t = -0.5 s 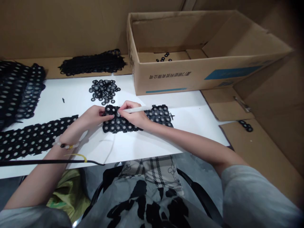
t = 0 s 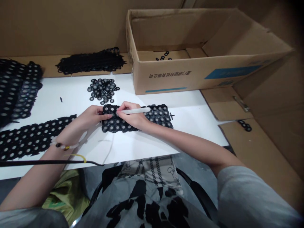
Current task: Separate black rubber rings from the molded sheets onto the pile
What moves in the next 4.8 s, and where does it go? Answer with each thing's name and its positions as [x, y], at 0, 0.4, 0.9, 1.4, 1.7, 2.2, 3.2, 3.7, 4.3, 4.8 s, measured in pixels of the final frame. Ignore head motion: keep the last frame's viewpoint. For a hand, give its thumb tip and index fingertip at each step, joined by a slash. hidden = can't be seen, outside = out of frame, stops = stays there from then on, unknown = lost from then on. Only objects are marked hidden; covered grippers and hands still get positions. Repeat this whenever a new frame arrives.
white pen-shaped tool: [134, 111] [133, 112] [131, 112] [134, 110] [134, 110] [129, 112] [140, 110] [135, 112] [140, 109] [141, 110]
left hand: [115, 118]/[106, 119] [116, 119]/[109, 118] [114, 119]/[107, 118] [113, 118]/[105, 119] [113, 118]/[104, 120] [115, 119]/[107, 119] [118, 119]/[106, 120] [118, 118]/[109, 120] [120, 118]/[115, 113] [121, 118]/[110, 117]
right hand: [118, 112]/[119, 114] [118, 112]/[119, 115] [117, 112]/[118, 115] [117, 112]/[118, 114] [118, 113]/[119, 115] [116, 113]/[116, 116] [122, 113]/[123, 115] [120, 113]/[120, 116] [124, 112]/[125, 114] [125, 113]/[126, 115]

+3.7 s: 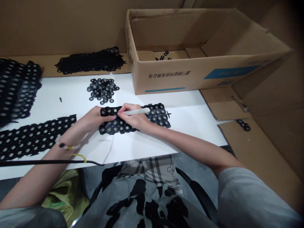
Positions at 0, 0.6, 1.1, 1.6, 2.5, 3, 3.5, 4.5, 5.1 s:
white pen-shaped tool: [134, 111] [140, 109] [141, 110] [144, 108] [140, 114] [145, 111] [144, 111] [143, 110] [143, 109]
black molded rubber ring sheet: [135, 119] [132, 119] [132, 120] [129, 120] [129, 120] [126, 121] [125, 121] [122, 121] [121, 120]
left hand: [117, 118]/[108, 120] [119, 118]/[114, 113] [121, 118]/[110, 117] [118, 117]/[114, 117] [123, 118]/[116, 119] [124, 117]/[115, 118] [124, 117]/[113, 118] [124, 116]/[115, 117] [124, 115]/[120, 116]
right hand: [119, 113]/[120, 116] [123, 112]/[124, 114] [124, 113]/[125, 115] [125, 111]/[127, 113] [124, 114]/[125, 116] [127, 112]/[129, 114] [127, 113]/[129, 116] [127, 112]/[129, 114] [127, 110]/[129, 112]

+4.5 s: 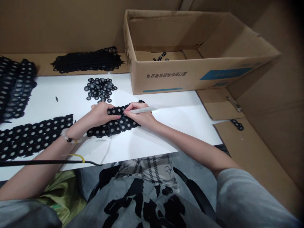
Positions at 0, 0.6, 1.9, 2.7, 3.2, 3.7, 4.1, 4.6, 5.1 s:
black molded rubber ring sheet: [120, 120] [119, 120] [116, 124] [114, 124] [111, 123] stops

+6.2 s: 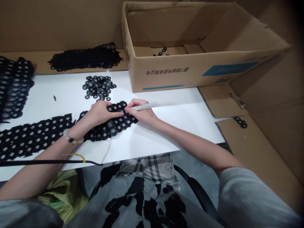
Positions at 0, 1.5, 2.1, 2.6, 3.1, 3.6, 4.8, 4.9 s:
white pen-shaped tool: [143, 106] [146, 103] [146, 105] [145, 107] [143, 112] [138, 98] [141, 102] [141, 102]
left hand: [122, 113]/[114, 114] [121, 114]/[118, 114] [123, 117]/[119, 117] [123, 113]/[120, 115] [122, 113]/[118, 116] [122, 108]/[122, 109] [120, 112]/[120, 113] [117, 110]/[119, 112]
right hand: [126, 108]/[128, 111] [126, 106]/[129, 108] [125, 108]/[130, 109] [125, 109]/[130, 110] [125, 109]/[128, 112] [139, 98]/[131, 98] [122, 111]/[125, 116] [124, 110]/[127, 115]

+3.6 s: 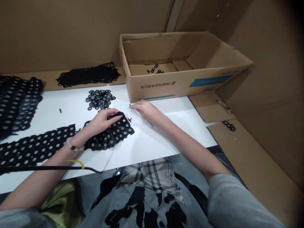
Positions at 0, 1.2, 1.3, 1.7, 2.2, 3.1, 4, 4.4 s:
small black rubber ring: hidden hidden hidden hidden hidden [119, 117] [95, 93] hidden
left hand: [121, 117]/[121, 118] [119, 121]/[119, 122] [117, 119]/[119, 120] [120, 122]/[119, 126] [120, 118]/[117, 125] [122, 119]/[116, 124] [96, 100]/[97, 94] [122, 119]/[118, 124]
right hand: [136, 108]/[129, 108] [121, 120]/[124, 124] [123, 119]/[126, 123] [126, 122]/[127, 124] [125, 118]/[129, 124] [126, 121]/[129, 125] [130, 115]/[129, 120] [131, 111]/[130, 116]

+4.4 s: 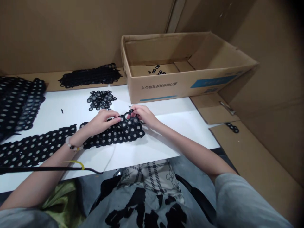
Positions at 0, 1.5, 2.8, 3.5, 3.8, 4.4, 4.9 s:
black molded rubber ring sheet: [113, 131] [112, 130] [115, 127] [116, 127] [117, 128] [114, 130] [119, 126]
small black rubber ring: hidden hidden hidden hidden hidden [120, 120] [99, 102]
left hand: [122, 120]/[119, 124] [102, 105]/[101, 113] [90, 96]/[93, 98] [121, 117]/[122, 118] [121, 118]/[121, 119] [125, 122]/[117, 125] [100, 102]/[101, 111]
right hand: [132, 112]/[130, 117] [126, 120]/[132, 118] [131, 113]/[138, 114] [130, 115]/[129, 110] [128, 119]/[128, 120] [123, 124]/[126, 124] [128, 116]/[129, 118]

